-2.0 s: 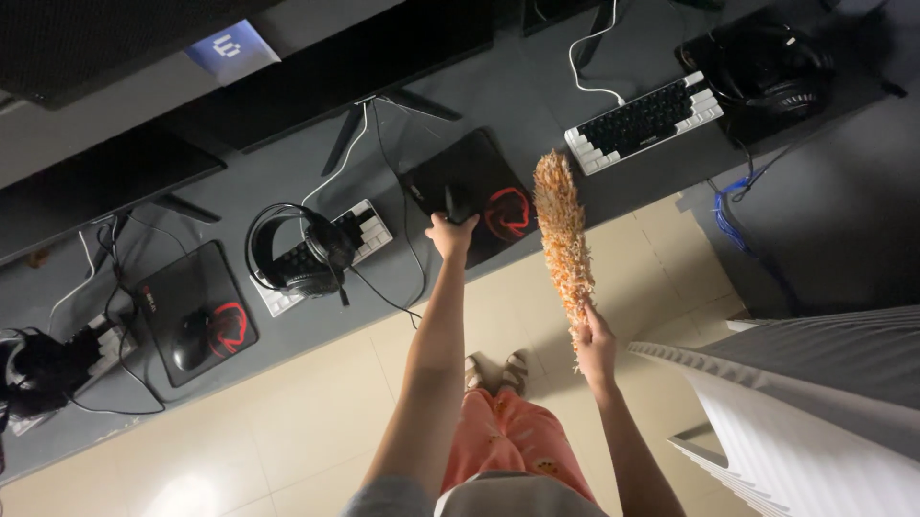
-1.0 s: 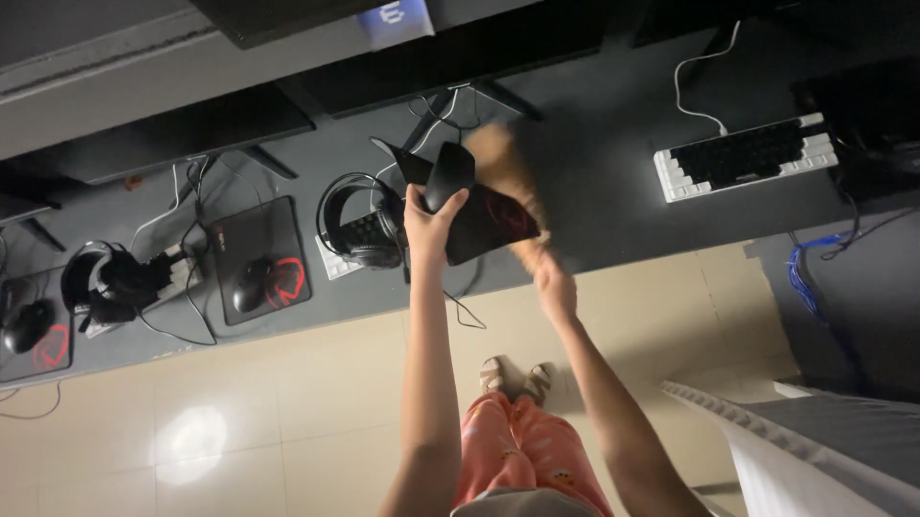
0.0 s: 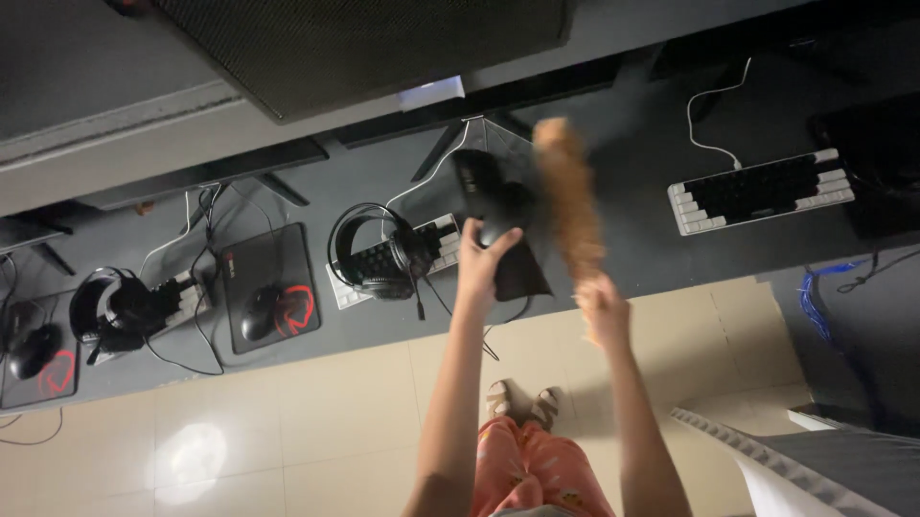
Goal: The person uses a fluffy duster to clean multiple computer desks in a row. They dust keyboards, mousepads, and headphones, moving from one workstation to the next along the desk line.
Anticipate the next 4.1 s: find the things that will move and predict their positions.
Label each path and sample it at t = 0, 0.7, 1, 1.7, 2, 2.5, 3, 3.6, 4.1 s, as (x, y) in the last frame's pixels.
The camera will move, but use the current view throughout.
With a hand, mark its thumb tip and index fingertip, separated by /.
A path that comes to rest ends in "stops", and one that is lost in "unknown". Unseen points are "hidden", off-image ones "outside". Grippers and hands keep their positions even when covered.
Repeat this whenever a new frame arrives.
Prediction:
orange fluffy duster: (572, 208) (569, 146) (525, 156) (564, 162) (585, 201) (778, 237) (865, 212) (832, 276) (753, 221)
black computer mouse: (503, 213) (507, 242) (501, 240) (524, 240) stops
black mousepad with red logo: (500, 230) (528, 243) (529, 248) (537, 242) stops
black and white keyboard: (759, 191) (759, 191) (759, 191) (759, 191) (759, 191) (759, 191) (771, 187) (768, 188) (738, 155)
left hand: (516, 232)/(494, 224) (528, 251)/(489, 232) (528, 248)/(498, 236) (557, 243)/(531, 218) (584, 249)/(575, 229) (677, 245)/(679, 220) (731, 237)/(723, 170) (733, 238)/(692, 199) (719, 238)/(675, 199)
right hand: (595, 287)/(598, 274) (567, 199)/(563, 185) (564, 198)/(563, 191) (610, 226)/(611, 202) (634, 282)/(634, 262) (772, 330)/(784, 307) (839, 323)/(857, 300) (813, 379)/(835, 362) (794, 291)/(792, 266)

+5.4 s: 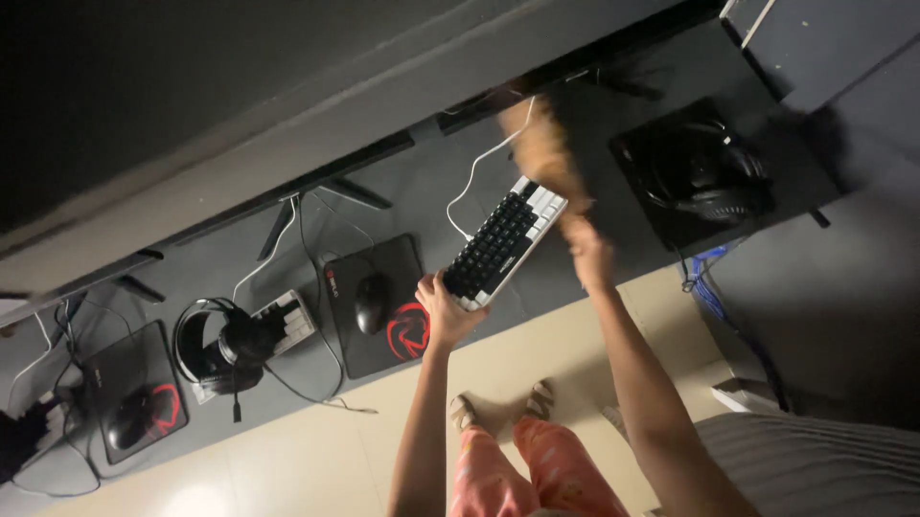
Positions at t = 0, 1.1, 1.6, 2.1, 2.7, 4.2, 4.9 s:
orange fluffy duster: (546, 158) (751, 195) (805, 193) (716, 183) (660, 204) (713, 225) (772, 212)
black headphones: (707, 172) (671, 171) (683, 166) (513, 185) (481, 202) (486, 209) (486, 209)
left hand: (486, 308)/(441, 269) (685, 243)/(685, 200) (709, 227)/(726, 185) (540, 243)/(541, 208) (511, 239)/(504, 204) (629, 245)/(585, 217) (649, 217)/(620, 217)
right hand: (574, 237)/(574, 218) (720, 311)/(734, 285) (770, 323)/(789, 300) (712, 277)/(717, 257) (663, 289)/(668, 266) (770, 341)/(761, 326) (744, 280)/(749, 266)

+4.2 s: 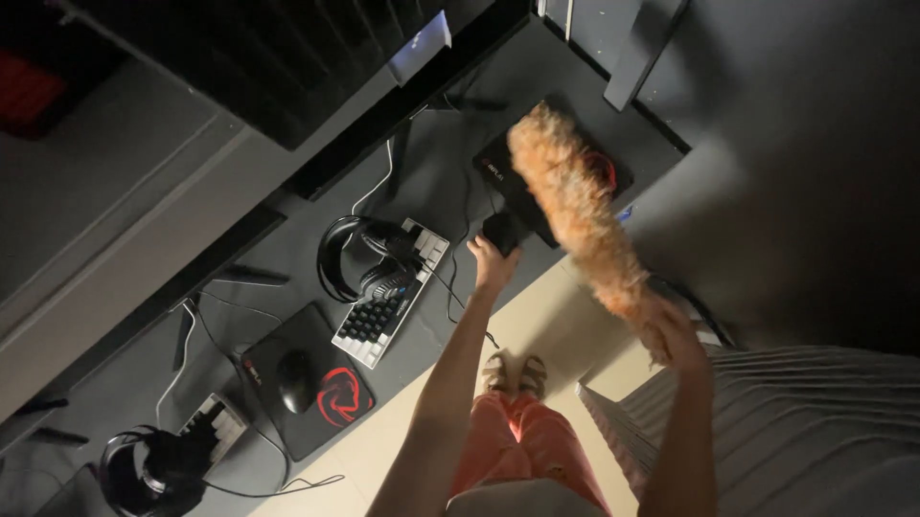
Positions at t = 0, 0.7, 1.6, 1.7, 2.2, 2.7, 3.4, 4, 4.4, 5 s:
orange fluffy duster: (581, 215) (621, 193) (592, 233) (529, 262) (447, 132) (509, 140) (489, 146) (483, 113) (488, 112) (526, 154)
black computer mouse: (499, 233) (510, 218) (546, 149) (538, 142) (482, 166) (472, 164) (495, 225) (495, 209) (497, 195) (497, 198)
black mousepad with red logo: (549, 172) (549, 172) (542, 157) (519, 156) (440, 175) (485, 177) (514, 209) (500, 204) stops
left hand: (520, 249)/(477, 233) (526, 221)/(507, 224) (568, 174)/(523, 140) (561, 170)/(512, 131) (508, 195)/(458, 156) (501, 192)/(464, 156) (517, 230)/(476, 220) (515, 219)/(471, 200) (516, 211)/(473, 190) (514, 216)/(474, 186)
right hand: (654, 309)/(645, 297) (616, 261)/(619, 245) (603, 308)/(606, 300) (571, 308)/(571, 296) (496, 240)/(499, 246) (558, 218)/(548, 216) (541, 175)/(538, 165) (529, 134)/(526, 133) (533, 145)/(524, 126) (563, 222)/(558, 213)

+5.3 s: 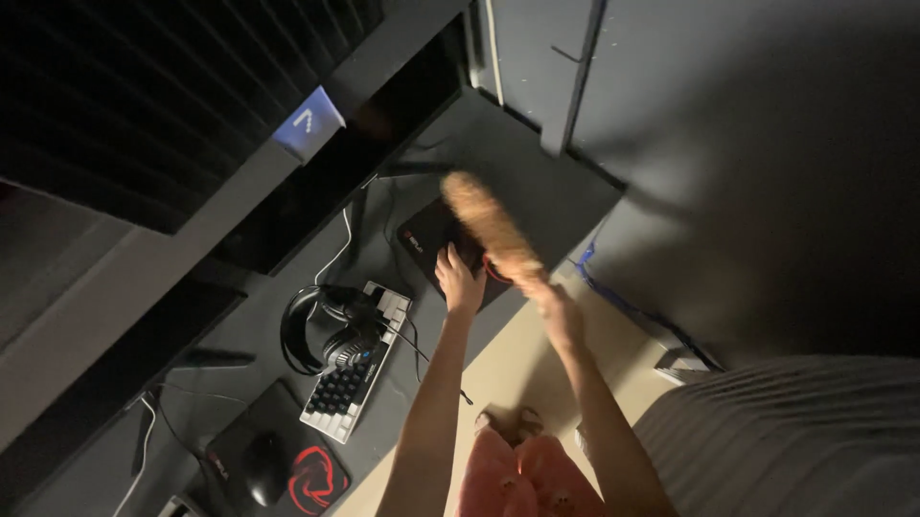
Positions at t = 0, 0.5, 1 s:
orange fluffy duster: (494, 237) (610, 263) (573, 364)
left hand: (484, 269)/(449, 242) (507, 326)/(493, 293) (489, 380)/(479, 350)
right hand: (558, 292)/(556, 288) (569, 344)/(578, 326) (553, 389)/(546, 378)

